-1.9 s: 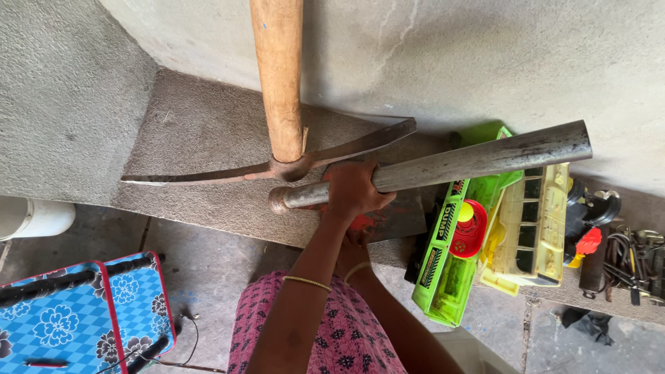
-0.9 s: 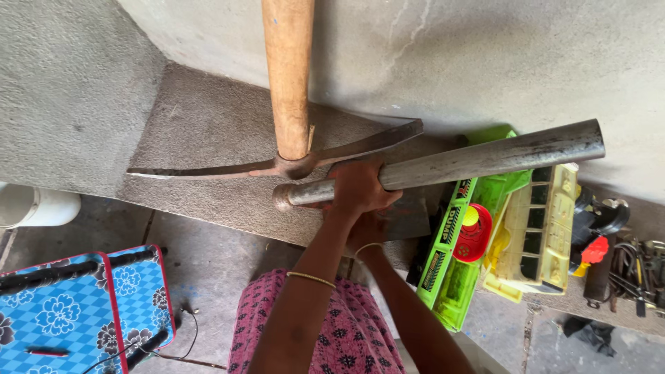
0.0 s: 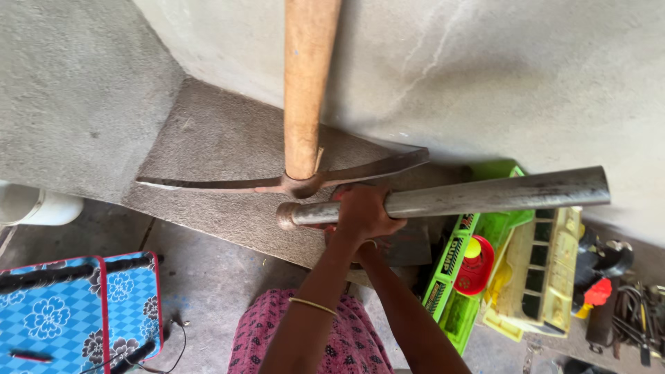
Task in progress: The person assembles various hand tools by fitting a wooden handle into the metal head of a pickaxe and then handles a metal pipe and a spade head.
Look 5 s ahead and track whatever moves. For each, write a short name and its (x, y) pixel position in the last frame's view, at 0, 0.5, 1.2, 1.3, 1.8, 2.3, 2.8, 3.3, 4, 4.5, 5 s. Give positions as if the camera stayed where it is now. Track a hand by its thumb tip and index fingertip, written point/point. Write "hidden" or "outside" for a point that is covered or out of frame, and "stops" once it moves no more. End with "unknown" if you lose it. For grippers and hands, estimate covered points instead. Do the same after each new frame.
spade hoe with metal pipe handle: (414, 204) (416, 201) (424, 187) (423, 188) (423, 186) (421, 190) stops
right hand: (334, 229)/(343, 205) (341, 213)/(349, 188) (351, 252)/(368, 222) (374, 247)/(400, 222) (378, 255)/(412, 238) (381, 233)/(421, 216) (390, 215)/(409, 195) (367, 229)/(380, 205) (393, 219)/(422, 197) (358, 258)/(389, 237) (364, 249)/(391, 229)

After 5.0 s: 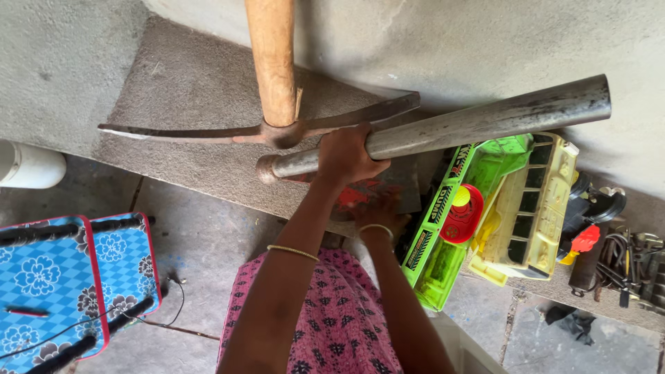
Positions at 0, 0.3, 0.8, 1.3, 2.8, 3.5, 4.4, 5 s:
spade hoe with metal pipe handle: (403, 140) (404, 140) (405, 140) (401, 141) (397, 155) (396, 155) (395, 153) (391, 163)
small pink cloth: hidden hidden hidden hidden (498, 179) (559, 125) (433, 179) (405, 143)
left hand: (387, 160)/(374, 138) (387, 160)/(376, 137) (388, 161)/(375, 136) (385, 162)/(373, 136) (384, 174)/(371, 150) (381, 174)/(370, 155) (379, 175)/(368, 152) (383, 178)/(375, 153)
right hand: (346, 205)/(375, 185) (318, 233)/(338, 205) (334, 214)/(340, 186) (317, 199)/(324, 183) (473, 194)/(498, 183) (507, 144)/(513, 123) (470, 172)/(478, 159) (475, 152)/(418, 141)

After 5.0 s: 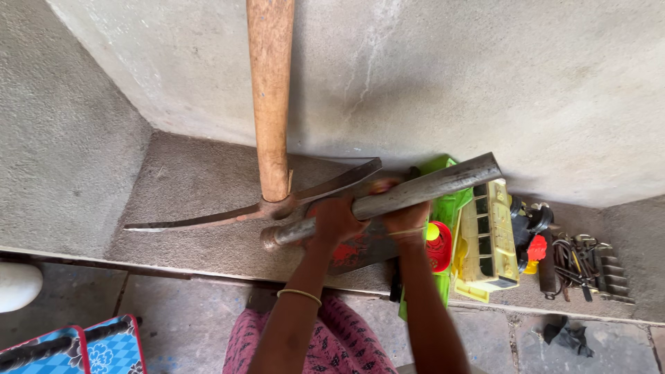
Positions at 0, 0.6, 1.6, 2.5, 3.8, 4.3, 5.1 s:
spade hoe with metal pipe handle: (374, 205) (376, 209) (374, 206) (367, 213) (360, 219) (388, 215) (352, 224)
small pink cloth: (381, 187) (369, 194) (375, 230) hidden hidden hidden hidden
left hand: (371, 217)/(360, 200) (373, 220)/(362, 203) (357, 223)/(353, 201) (447, 179)/(450, 178) (313, 214)/(313, 220) (388, 216)/(373, 215) (416, 209)/(401, 179)
right hand: (432, 184)/(391, 184) (423, 194)/(385, 185) (421, 223)/(379, 213) (520, 191)/(473, 169) (469, 200)/(428, 195) (474, 206)/(431, 194) (467, 204)/(435, 196)

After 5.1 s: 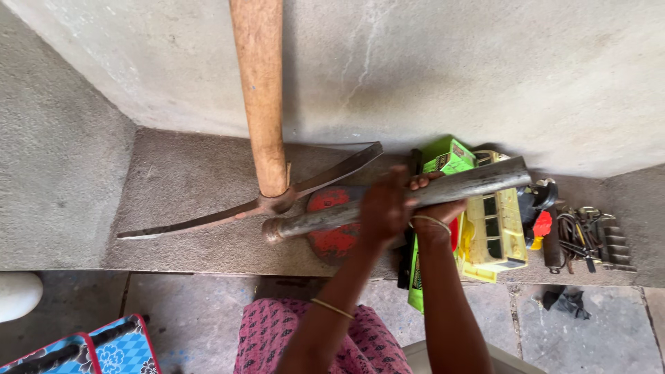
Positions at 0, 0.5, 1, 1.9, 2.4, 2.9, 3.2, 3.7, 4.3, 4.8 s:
spade hoe with metal pipe handle: (351, 212) (376, 204) (371, 198) (385, 199) (398, 200) (411, 198) (390, 205) (387, 204) (401, 194) (394, 182)
left hand: (418, 195)/(401, 164) (342, 210)/(324, 187) (476, 192)/(469, 139) (508, 155)/(484, 129) (414, 174)/(409, 188) (461, 151)/(453, 173) (340, 181)/(343, 192) (355, 169)/(355, 178) (484, 185)/(497, 151) (386, 164)/(373, 193)
right hand: (469, 183)/(435, 178) (452, 177)/(426, 176) (450, 165)/(425, 148) (510, 143)/(494, 137) (521, 159)/(521, 144) (557, 177)/(517, 158) (572, 187)/(524, 162) (555, 170)/(518, 155) (480, 201)/(463, 178) (472, 187)/(482, 175)

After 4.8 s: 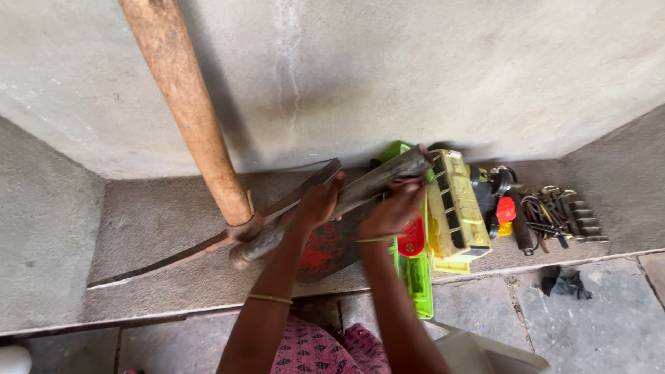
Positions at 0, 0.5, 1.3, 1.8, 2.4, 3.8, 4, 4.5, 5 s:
spade hoe with metal pipe handle: (351, 194) (345, 189) (340, 187) (340, 202) (325, 219) (328, 227) (350, 212) (370, 190) (351, 196)
small pink cloth: (406, 182) (389, 169) hidden hidden hidden hidden hidden hidden hidden
left hand: (339, 178)/(335, 208) (330, 178)/(329, 202) (329, 179)/(338, 201) (350, 216)/(337, 195) (310, 238)/(302, 211) (291, 212)/(276, 207) (249, 227)/(239, 220) (273, 253)/(287, 262) (333, 257)/(327, 246)
right hand: (413, 186)/(422, 174) (387, 174)/(381, 170) (382, 176)/(387, 164) (305, 253)/(301, 255) (352, 234)/(353, 241) (364, 226)/(371, 225) (383, 209)/(386, 221) (374, 203)/(371, 191) (304, 284)/(306, 273)

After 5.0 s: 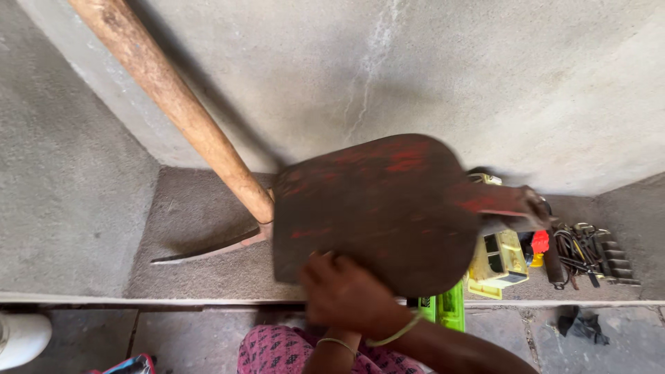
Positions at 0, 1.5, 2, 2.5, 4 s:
spade hoe with metal pipe handle: (379, 213) (348, 188) (364, 194) (377, 204) (371, 196)
left hand: (352, 271)/(347, 259) (274, 199)/(280, 204) (281, 200)/(293, 207) (284, 201)/(300, 201) (277, 196)/(292, 201)
right hand: (326, 297)/(330, 287) (346, 204)/(351, 162) (345, 175)/(344, 154) (358, 171)/(349, 136) (357, 215)/(362, 169)

